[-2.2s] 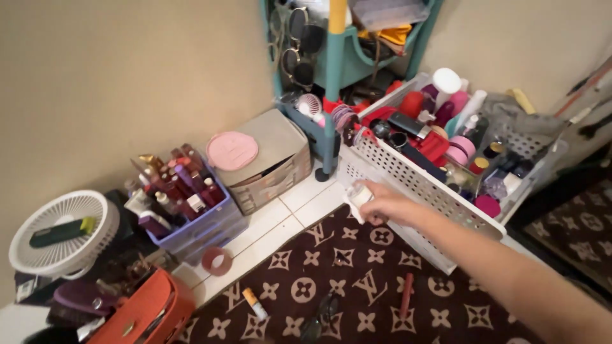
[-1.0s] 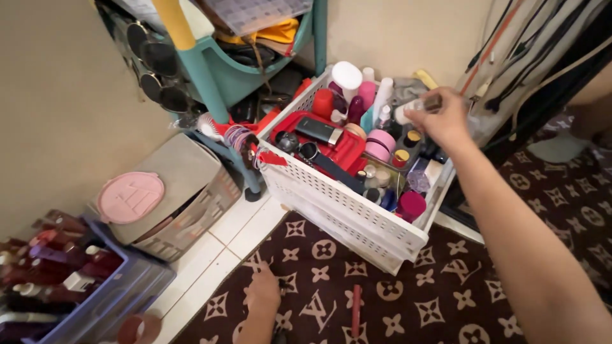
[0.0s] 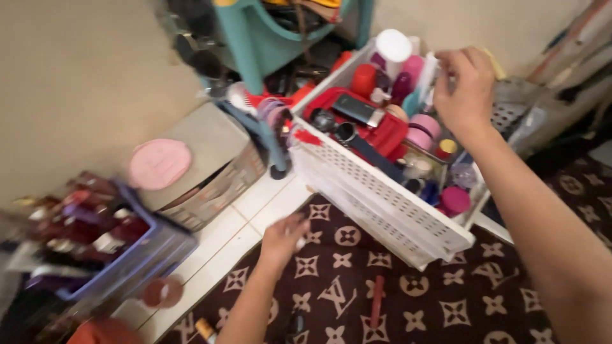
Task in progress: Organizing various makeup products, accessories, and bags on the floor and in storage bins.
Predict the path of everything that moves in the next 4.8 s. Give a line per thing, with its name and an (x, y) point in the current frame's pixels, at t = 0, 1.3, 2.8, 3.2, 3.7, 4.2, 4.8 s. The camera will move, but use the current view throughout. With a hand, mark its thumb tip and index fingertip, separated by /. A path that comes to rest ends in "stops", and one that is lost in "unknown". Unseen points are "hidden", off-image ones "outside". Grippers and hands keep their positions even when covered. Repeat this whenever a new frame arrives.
small white scrap: (300, 243) outside hidden hidden hidden hidden hidden
small black cosmetic item: hidden (172, 319) (103, 272) hidden hidden hidden hidden
dark bottle with white label: hidden outside outside outside outside (73, 272) outside
left hand: (307, 227)/(300, 221) outside outside outside outside outside/(131, 343) outside
right hand: (439, 78)/(433, 67) (173, 333)/(169, 323) (104, 280)/(107, 267) (104, 264)/(98, 261) outside (85, 273)/(69, 257) outside

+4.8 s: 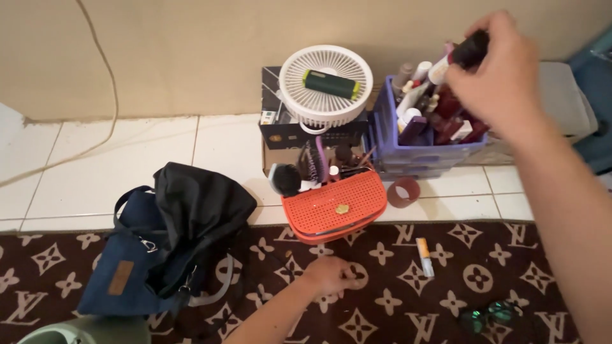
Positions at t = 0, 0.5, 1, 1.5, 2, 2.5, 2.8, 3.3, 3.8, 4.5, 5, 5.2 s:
dark bottle with white label: (459, 56) (441, 96) (428, 127) stops
reddish-brown tape roll: (403, 192) (403, 192) (403, 192) (488, 172) (525, 137) hidden hidden hidden (508, 132) (508, 132) hidden hidden
round pink folding mirror: (506, 84) (506, 84) (506, 84) (506, 84) (506, 84) (506, 84) (506, 84) (490, 83) outside outside outside outside
grey fabric storage box lid: (557, 97) (557, 97) (557, 97) (557, 97) (557, 97) (538, 83) (534, 94) stops
left hand: (356, 284)/(349, 283) (353, 281)/(344, 283) (358, 279)/(344, 281) (367, 269)/(340, 285) (365, 269)/(339, 283) (359, 270)/(335, 279) (360, 269)/(335, 279) (364, 267)/(341, 276) (347, 267)/(321, 270) (345, 264)/(322, 272) (342, 263)/(324, 252) (352, 267)/(325, 270)
right hand: (448, 72)/(467, 50) (422, 141)/(428, 113) (418, 204)/(414, 190) (496, 171)/(492, 169) (542, 118)/(512, 128) (535, 106)/(572, 94) (520, 97)/(539, 89) (493, 100)/(539, 77) outside/(607, 93) (585, 96)/outside (553, 135)/(588, 107) (462, 214)/(471, 193)

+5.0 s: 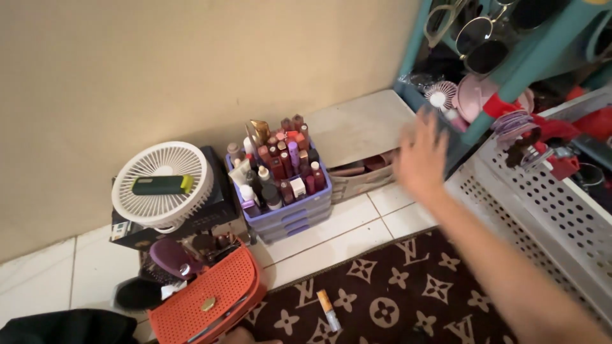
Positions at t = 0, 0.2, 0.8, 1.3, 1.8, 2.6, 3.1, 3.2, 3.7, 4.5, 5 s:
orange and white tube: (328, 310) (328, 310) (395, 270) (409, 208) (275, 204) (252, 226) (242, 224) (253, 224) (368, 188) (112, 219) (86, 224)
black-framed eyeglasses: (402, 343) (402, 343) (402, 343) (309, 304) (186, 252) (206, 246) (209, 242) (209, 241) (290, 254) (325, 325) (337, 313)
left hand: (273, 334)/(260, 325) (277, 339)/outside outside (372, 331)/(369, 325) (181, 266)/(189, 255) (193, 264)/(202, 254) (193, 260)/(201, 250) (193, 261)/(201, 251) (278, 269)/(288, 261) (314, 335)/(311, 329) (317, 337)/(317, 333)
right hand: (396, 155)/(409, 126) (345, 255)/(351, 229) (400, 268)/(402, 264) (410, 228)/(405, 181) (270, 214)/(269, 187) (256, 222)/(261, 203) (247, 221)/(254, 205) (259, 219)/(267, 199) (381, 177)/(398, 173) (136, 210)/(137, 191) (107, 225)/(104, 208)

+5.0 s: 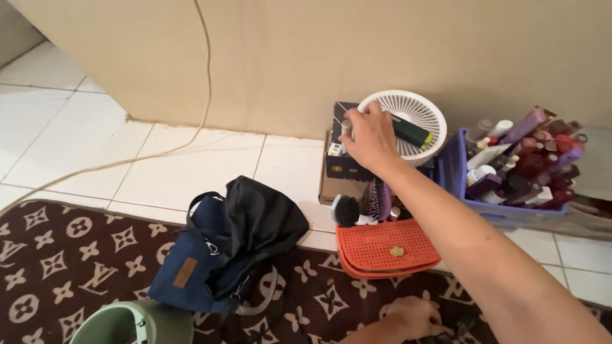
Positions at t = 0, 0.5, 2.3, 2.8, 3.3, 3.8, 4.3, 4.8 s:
orange and white tube: (345, 130) (331, 169) (319, 95) (352, 123) (344, 142) (348, 115) (484, 111) hidden
black-framed eyeglasses: (461, 325) (447, 315) (470, 262) (470, 262) (467, 274) (464, 287) (441, 289) (436, 287)
left hand: (444, 334)/(437, 329) (442, 331)/(435, 325) (316, 115)/(322, 108) (342, 135)/(338, 136) (330, 127)/(329, 125) (337, 126)/(332, 119) (348, 107)/(375, 94) (462, 151)/(475, 194)
right hand: (343, 138)/(347, 123) (532, 201)/(540, 163) unknown

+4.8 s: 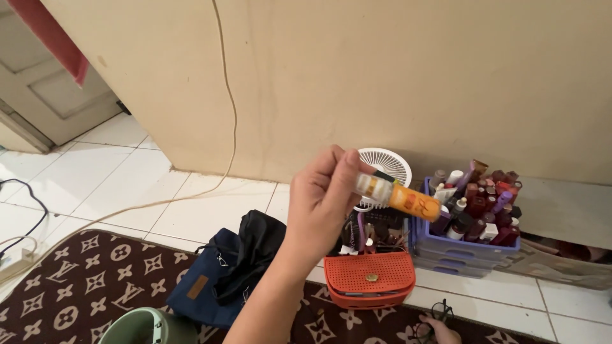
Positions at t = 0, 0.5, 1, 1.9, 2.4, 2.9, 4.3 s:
orange and white tube: (397, 196) (407, 226) (407, 240) (426, 224) (408, 195) (331, 176) hidden
left hand: (352, 156)/(367, 179) (379, 171)/(385, 195) (388, 180)/(394, 200) (381, 184)/(402, 184) (370, 186)/(396, 154) (324, 180)/(321, 173) outside
right hand: (422, 315)/(424, 319) (422, 314)/(424, 321) (421, 314)/(425, 319) (419, 311)/(426, 318) (426, 310)/(434, 320) (427, 328)/(423, 337) outside

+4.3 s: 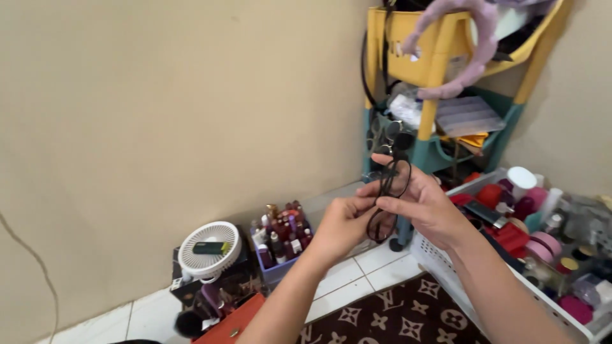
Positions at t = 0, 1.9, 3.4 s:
black-framed eyeglasses: (388, 199) (398, 102) hidden
right hand: (385, 200)/(377, 160) (392, 118)/(408, 98) (402, 148)/(414, 114)

